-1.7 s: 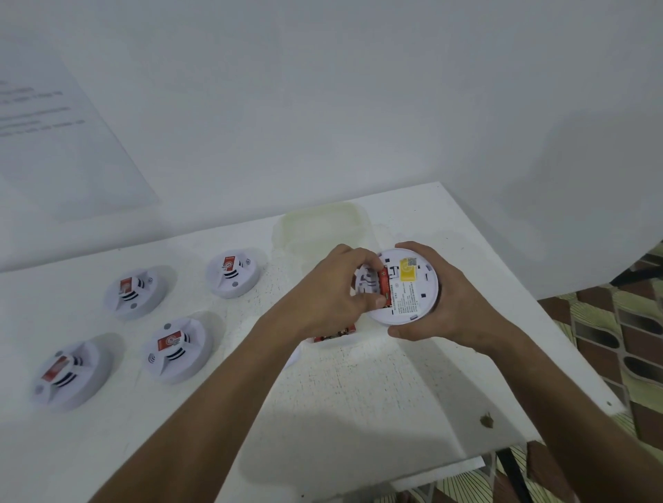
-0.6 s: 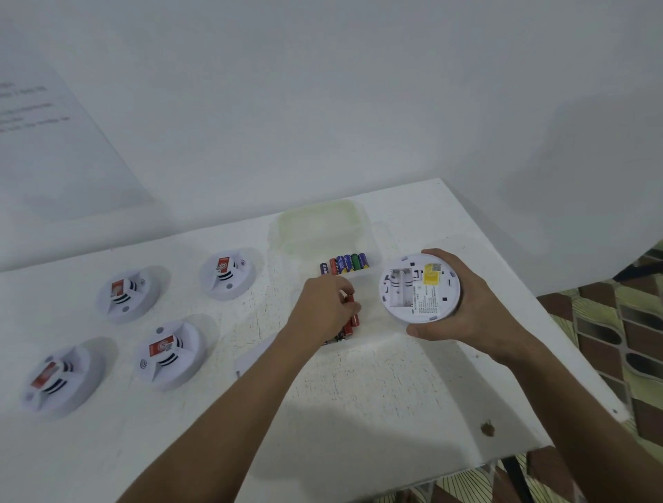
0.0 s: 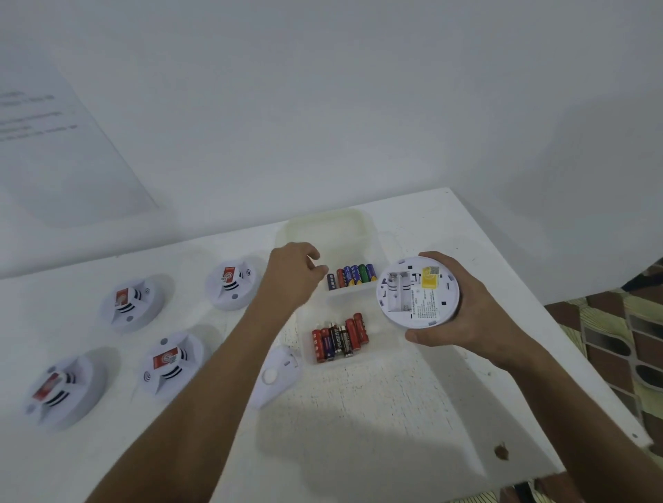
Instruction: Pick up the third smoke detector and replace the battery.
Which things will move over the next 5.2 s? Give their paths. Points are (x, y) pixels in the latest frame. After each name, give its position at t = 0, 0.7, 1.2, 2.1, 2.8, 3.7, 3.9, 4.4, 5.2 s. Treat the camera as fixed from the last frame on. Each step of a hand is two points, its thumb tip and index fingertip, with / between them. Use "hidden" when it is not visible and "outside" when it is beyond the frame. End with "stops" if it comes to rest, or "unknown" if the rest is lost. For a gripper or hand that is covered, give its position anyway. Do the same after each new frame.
white round smoke detector: (417, 292) (416, 295) (407, 290) (397, 297) (424, 287) (389, 293) (364, 309) (339, 317) (346, 322)
dark blue AA battery: (331, 281) (331, 284) (371, 267) (370, 293) (398, 286) (364, 298) (335, 315) (313, 321) (320, 327)
red AA battery: (341, 278) (341, 278) hidden hidden (342, 279) (368, 277) (343, 301) (326, 314) (333, 324)
left hand: (326, 263)/(317, 257) (325, 275)/(327, 279) (376, 272)/(376, 264) (385, 319)/(370, 258) (345, 267)/(336, 257) (365, 274)/(354, 259) (351, 281)/(342, 282) (331, 372)/(324, 287) (283, 370)/(264, 307)
right hand: (410, 339)/(411, 264) (405, 339)/(410, 267) (394, 332)/(398, 260) (389, 343)/(389, 264) (414, 332)/(416, 259) (381, 338)/(381, 263) (358, 356)/(354, 273) (337, 365)/(329, 281) (345, 376)/(336, 290)

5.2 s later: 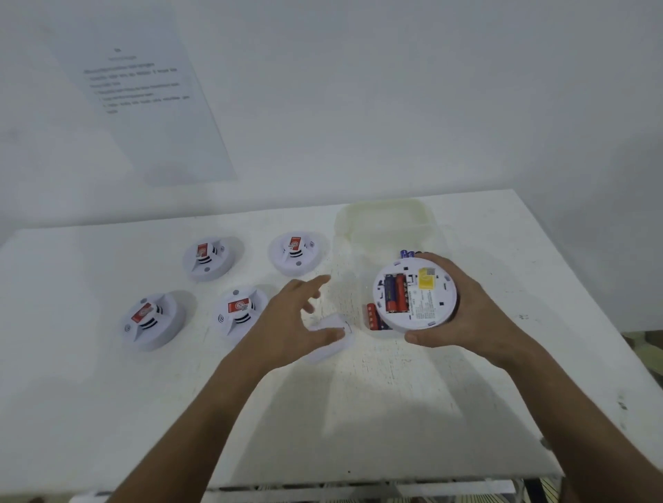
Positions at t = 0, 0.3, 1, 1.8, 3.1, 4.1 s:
white round smoke detector: (414, 294) (421, 302) (386, 304) (373, 300) (371, 311) (346, 314)
white plastic mounting plate: (326, 338) (327, 337) (338, 283) (367, 297) (369, 307) hidden
dark blue AA battery: (391, 294) (397, 301) (360, 313) hidden hidden hidden
red AA battery: (402, 292) (408, 300) (371, 309) hidden hidden hidden
left hand: (346, 330)/(334, 272) (333, 363)/(313, 340) (342, 316)/(322, 274) (374, 323)/(356, 278) (349, 335)/(368, 280) (334, 359)/(337, 277)
right hand: (408, 341)/(407, 264) (417, 351)/(412, 272) (380, 357)/(375, 270) (364, 346)/(365, 268) (372, 362)/(361, 278) (353, 365)/(345, 276)

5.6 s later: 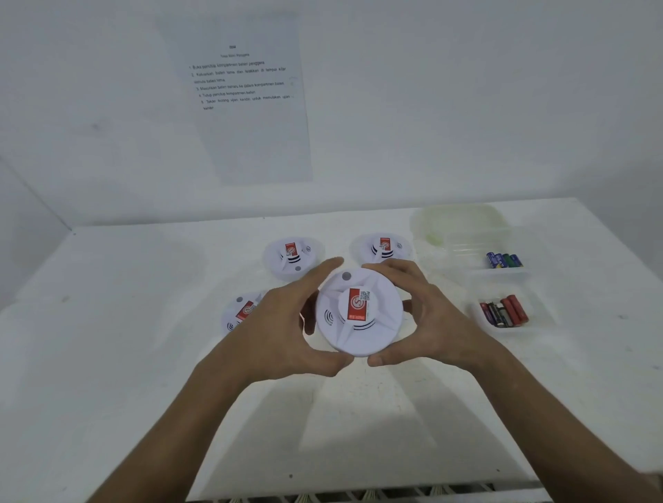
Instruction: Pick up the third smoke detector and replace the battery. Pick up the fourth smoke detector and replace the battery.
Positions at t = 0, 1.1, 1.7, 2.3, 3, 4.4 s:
white round smoke detector: (358, 311) (324, 322) (323, 326) (311, 331) (255, 286) hidden
left hand: (350, 355)/(348, 262) (318, 368)/(316, 282) (320, 370)/(315, 285) (307, 374)/(298, 289) (261, 326)/(256, 267) (256, 262)/(240, 222)
right hand: (368, 365)/(358, 271) (335, 365)/(319, 283) (334, 369)/(319, 284) (321, 374)/(308, 291) (271, 329)/(255, 263) (273, 266)/(279, 225)

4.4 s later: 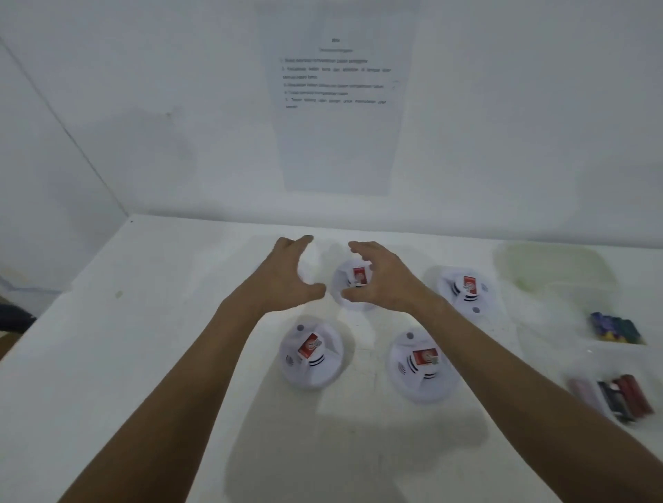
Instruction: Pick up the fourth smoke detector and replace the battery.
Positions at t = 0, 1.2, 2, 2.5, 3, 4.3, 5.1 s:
white round smoke detector: (355, 283) (505, 301) (633, 372) (621, 356) (661, 387) outside (657, 379)
white plastic mounting plate: hidden hidden hidden hidden (647, 387) outside outside
left hand: (326, 289)/(310, 237) (472, 325)/(476, 268) (594, 317)/(583, 309) (608, 400)/(597, 324) (650, 448)/(601, 319) outside/(640, 337) outside/(639, 356)
right hand: (341, 293)/(351, 245) (503, 354)/(499, 262) (621, 439)/(622, 325) (595, 405)/(604, 311) (656, 435)/(620, 327) (642, 442)/(636, 320) (636, 434)/(638, 327)

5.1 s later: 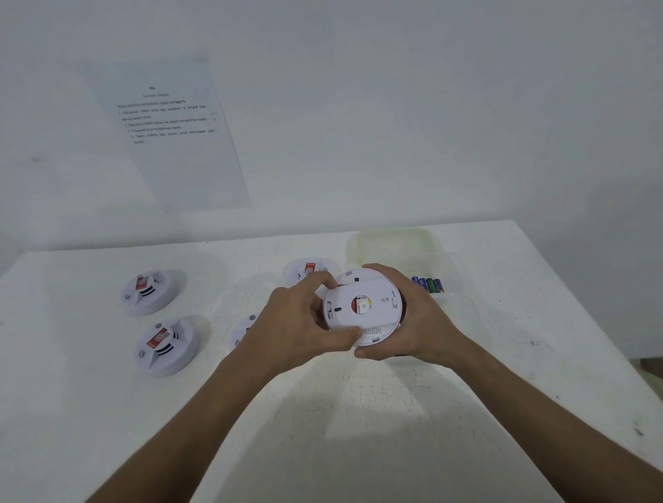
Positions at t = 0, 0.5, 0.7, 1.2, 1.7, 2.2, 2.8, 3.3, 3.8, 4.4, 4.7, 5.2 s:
white round smoke detector: (364, 307) (369, 309) (370, 311) (365, 311) (389, 307) (386, 322) (382, 322) (380, 321) (376, 330) (378, 326) (391, 314) (480, 290)
white plastic mounting plate: (362, 305) (367, 307) (367, 309) (363, 308) (308, 320) (324, 367) stops
black AA battery: hidden hidden hidden hidden (367, 303) (364, 319) (360, 319) (356, 319) (352, 330) (355, 328) (366, 310) (426, 261)
red AA battery: hidden hidden hidden hidden (377, 304) (373, 321) (371, 320) (367, 322) (363, 332) (366, 328) (379, 312) (474, 284)
left hand: (361, 334)/(343, 292) (356, 335)/(355, 283) (362, 336)/(351, 293) (360, 338)/(355, 283) (317, 345)/(299, 321) (335, 382)/(313, 360) (367, 355)/(366, 284) (357, 342)/(353, 312) (356, 350)/(360, 307) (359, 345)/(371, 301) (380, 327)/(377, 301) (415, 255)/(420, 259)
right hand: (357, 351)/(357, 273) (371, 353)/(361, 275) (370, 352)/(360, 277) (369, 349)/(355, 278) (393, 354)/(379, 278) (396, 370)/(374, 291) (388, 372)/(371, 287) (383, 365)/(368, 287) (381, 372)/(362, 295) (384, 364)/(362, 292) (393, 353)/(377, 280) (475, 335)/(474, 266)

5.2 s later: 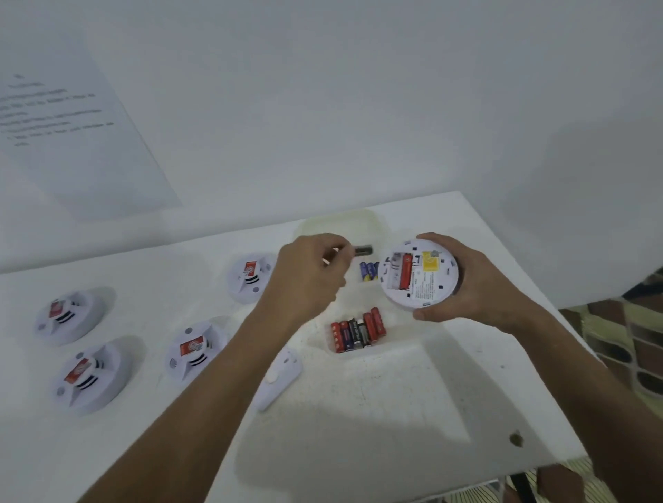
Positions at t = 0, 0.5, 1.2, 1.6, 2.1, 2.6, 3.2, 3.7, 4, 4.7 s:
white round smoke detector: (418, 274) (473, 288) (456, 295) (455, 295) (450, 293) (472, 291) (470, 291) (464, 294) (456, 291) (444, 284)
black AA battery: (358, 251) (387, 320) (396, 326) stops
red AA battery: (406, 271) (466, 283) (450, 293) (448, 292) (440, 286) (400, 298) (416, 317) stops
blue AA battery: (365, 272) (365, 272) (365, 272) (365, 272) (365, 272) (365, 272) (365, 272) (365, 272) (365, 274) (415, 272)
left hand: (347, 245)/(353, 249) (378, 307)/(381, 301) (443, 305)/(446, 276) (444, 311)/(441, 271) (440, 275)/(423, 270) (399, 294)/(397, 287) (383, 274)/(376, 270) (369, 263)/(360, 259) (366, 268)/(362, 266) (426, 281)/(429, 268)
right hand: (417, 321)/(411, 248) (472, 332)/(464, 261) (454, 338)/(441, 257) (454, 336)/(439, 259) (448, 335)/(437, 261) (470, 333)/(463, 263) (467, 331)/(458, 262) (462, 332)/(454, 265) (455, 328)/(448, 263) (437, 321)/(434, 250)

